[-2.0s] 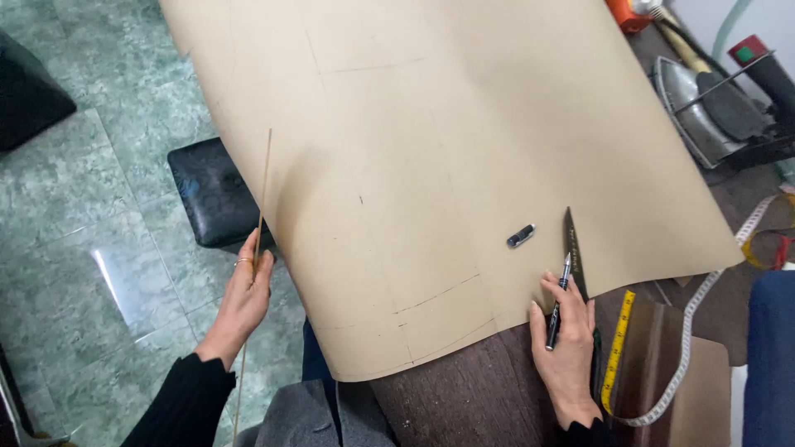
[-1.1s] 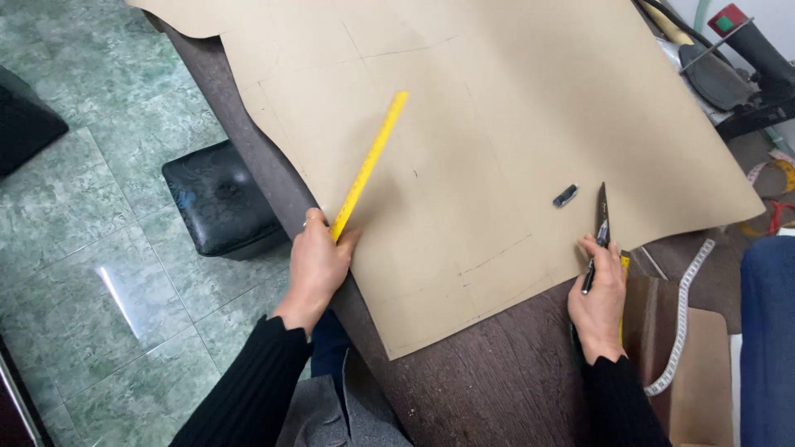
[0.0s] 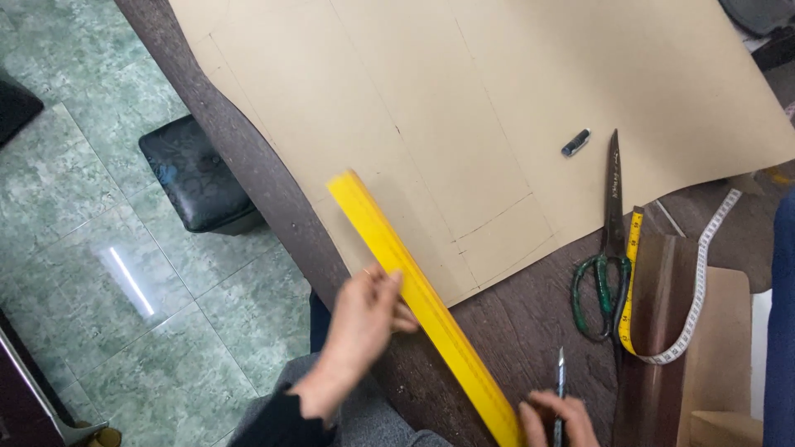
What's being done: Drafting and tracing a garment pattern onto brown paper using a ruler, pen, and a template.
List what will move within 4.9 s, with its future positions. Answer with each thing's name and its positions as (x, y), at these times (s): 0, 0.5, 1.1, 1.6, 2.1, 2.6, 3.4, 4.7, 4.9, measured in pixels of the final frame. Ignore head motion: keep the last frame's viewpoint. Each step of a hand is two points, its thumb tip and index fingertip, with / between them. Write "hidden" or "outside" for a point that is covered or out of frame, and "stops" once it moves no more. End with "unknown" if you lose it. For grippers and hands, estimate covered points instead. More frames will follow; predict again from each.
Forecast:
long yellow ruler: (430, 313) (473, 379) (470, 381) (474, 383) (474, 381) (477, 381) (480, 378) (493, 374) (493, 374)
black pen: (560, 404) (526, 243) (477, 223) (479, 223) (478, 215) (471, 216) (482, 203) stops
left hand: (399, 276)/(400, 292) (454, 340)/(464, 368) (450, 338)/(453, 371) (452, 337)/(454, 372) (453, 337)/(456, 373) (455, 338)/(459, 375) (459, 335)/(461, 370) (467, 330)/(472, 367) (467, 331)/(472, 368)
right hand: (525, 405)/(534, 392) (504, 239)/(488, 228) (455, 227)/(450, 226) (457, 226)/(453, 225) (455, 221)/(450, 225) (449, 226)/(446, 228) (461, 209)/(459, 216) stops

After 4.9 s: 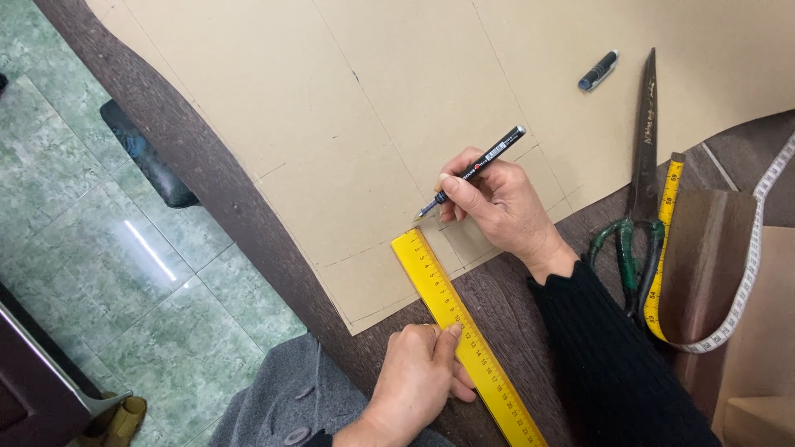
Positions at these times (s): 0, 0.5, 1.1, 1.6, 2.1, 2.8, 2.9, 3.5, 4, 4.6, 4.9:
long yellow ruler: (491, 379) (489, 377) (488, 377) (489, 376) (490, 378) (498, 374) (498, 374) (496, 374) (493, 373) (500, 379) (396, 340)
black pen: (472, 171) (471, 171) (470, 172) (466, 175) (492, 169) (488, 169) (488, 169) (489, 171) (483, 174) (509, 168) (556, 271)
left hand: (460, 326)/(465, 372) (459, 325)/(465, 371) (459, 325)/(465, 371) (460, 326)/(464, 376) (461, 327)/(467, 371) (470, 323)/(474, 368) (469, 322)/(473, 368) (469, 325)/(475, 371) (468, 325)/(473, 370) (473, 329)/(477, 372) (321, 293)/(354, 312)
right hand: (444, 182)/(443, 190) (444, 182)/(443, 190) (443, 181)/(444, 188) (441, 185)/(442, 197) (463, 172)/(462, 180) (454, 179)/(453, 185) (456, 178)/(456, 184) (456, 180)/(457, 188) (452, 184)/(451, 194) (478, 174)/(475, 185) (520, 271)/(496, 272)

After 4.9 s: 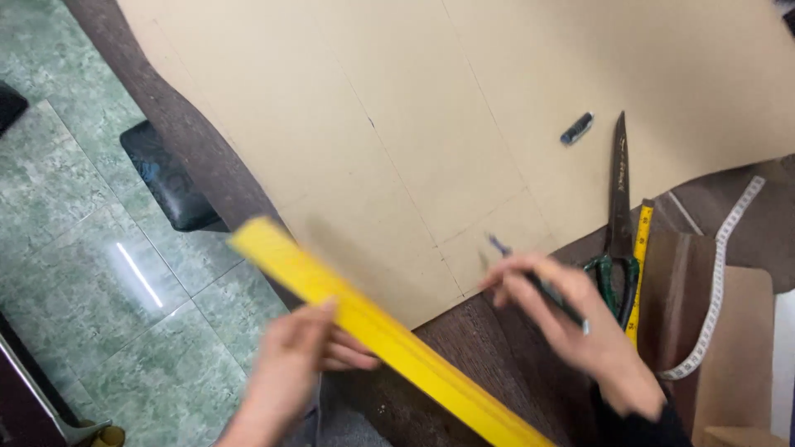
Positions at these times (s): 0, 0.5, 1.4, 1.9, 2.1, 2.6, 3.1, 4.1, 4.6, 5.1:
long yellow ruler: (397, 348) (332, 317) (220, 378) stops
black pen: (538, 283) (505, 321) (522, 234) (496, 222) (493, 219) (484, 222) (467, 227) (458, 226) (447, 231) (441, 236)
left hand: (332, 302)/(360, 322) (247, 343)/(225, 366) (354, 327)/(355, 294) stops
right hand: (508, 282)/(488, 284) (470, 317)/(479, 314) (504, 223)/(485, 219) (473, 225)/(466, 226) (471, 222)/(465, 223) (461, 225)/(455, 229) (446, 231)/(440, 235) (435, 233)/(432, 236) (424, 238)/(421, 242) (417, 242)/(417, 248)

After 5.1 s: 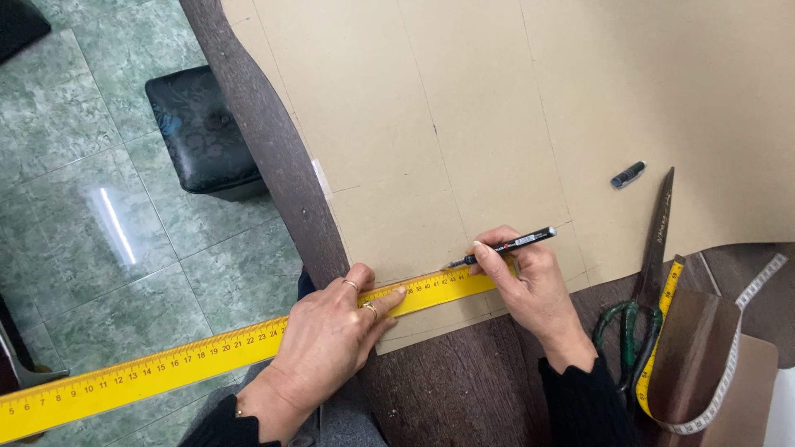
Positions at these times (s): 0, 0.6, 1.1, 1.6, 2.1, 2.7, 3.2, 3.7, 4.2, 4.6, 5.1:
long yellow ruler: (258, 344) (260, 341) (259, 342) (268, 347) (260, 364) (231, 353) (241, 338) (238, 335) (235, 333) stops
black pen: (501, 248) (487, 252) (476, 255) (583, 299) (563, 333) (566, 333) (561, 286) (515, 264) (492, 261) (486, 262) (469, 267)
left hand: (396, 320)/(400, 292) (395, 320)/(401, 293) (395, 320)/(402, 293) (388, 358)/(403, 322) (375, 360)/(389, 320) (366, 332)/(373, 296) (363, 329)/(371, 307) (362, 324)/(370, 305) stops
right hand: (476, 249)/(471, 255) (462, 253)/(456, 260) (452, 256)/(449, 262) (562, 294)/(555, 269) (539, 329)/(543, 301) (540, 327)/(544, 303) (545, 270)/(527, 255) (498, 256)/(482, 255) (473, 256)/(463, 260) (466, 260)/(457, 262) (449, 263)/(441, 267)

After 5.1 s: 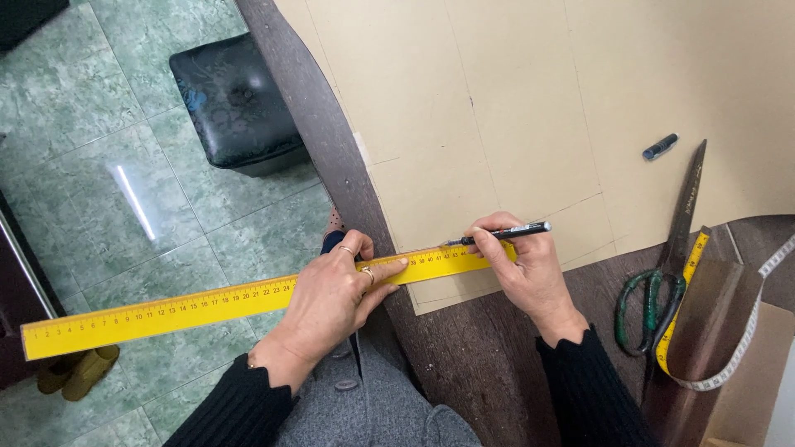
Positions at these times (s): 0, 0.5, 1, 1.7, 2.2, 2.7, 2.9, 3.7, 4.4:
long yellow ruler: (273, 294) (274, 294) (275, 293) (278, 296) (344, 289) (314, 117) (314, 104) (371, 267) (379, 254)
black pen: (496, 236) (487, 237) (467, 238) (452, 246) (474, 290) (496, 304) (499, 295) (662, 220) (673, 226)
left hand: (390, 287)/(399, 269) (391, 286)/(399, 270) (391, 288)/(399, 270) (393, 289)/(402, 270) (389, 307)/(406, 275) (373, 171)/(324, 112) (330, 68)/(332, 74) (441, 246)/(444, 214) (440, 234)/(445, 210)
right hand: (477, 232)/(469, 236) (468, 233)/(460, 237) (444, 235)/(438, 243) (429, 243)/(422, 249) (456, 308)/(442, 277) (442, 301)/(475, 270) (489, 311)/(479, 285) (632, 202)/(637, 198) (654, 206)/(649, 202)

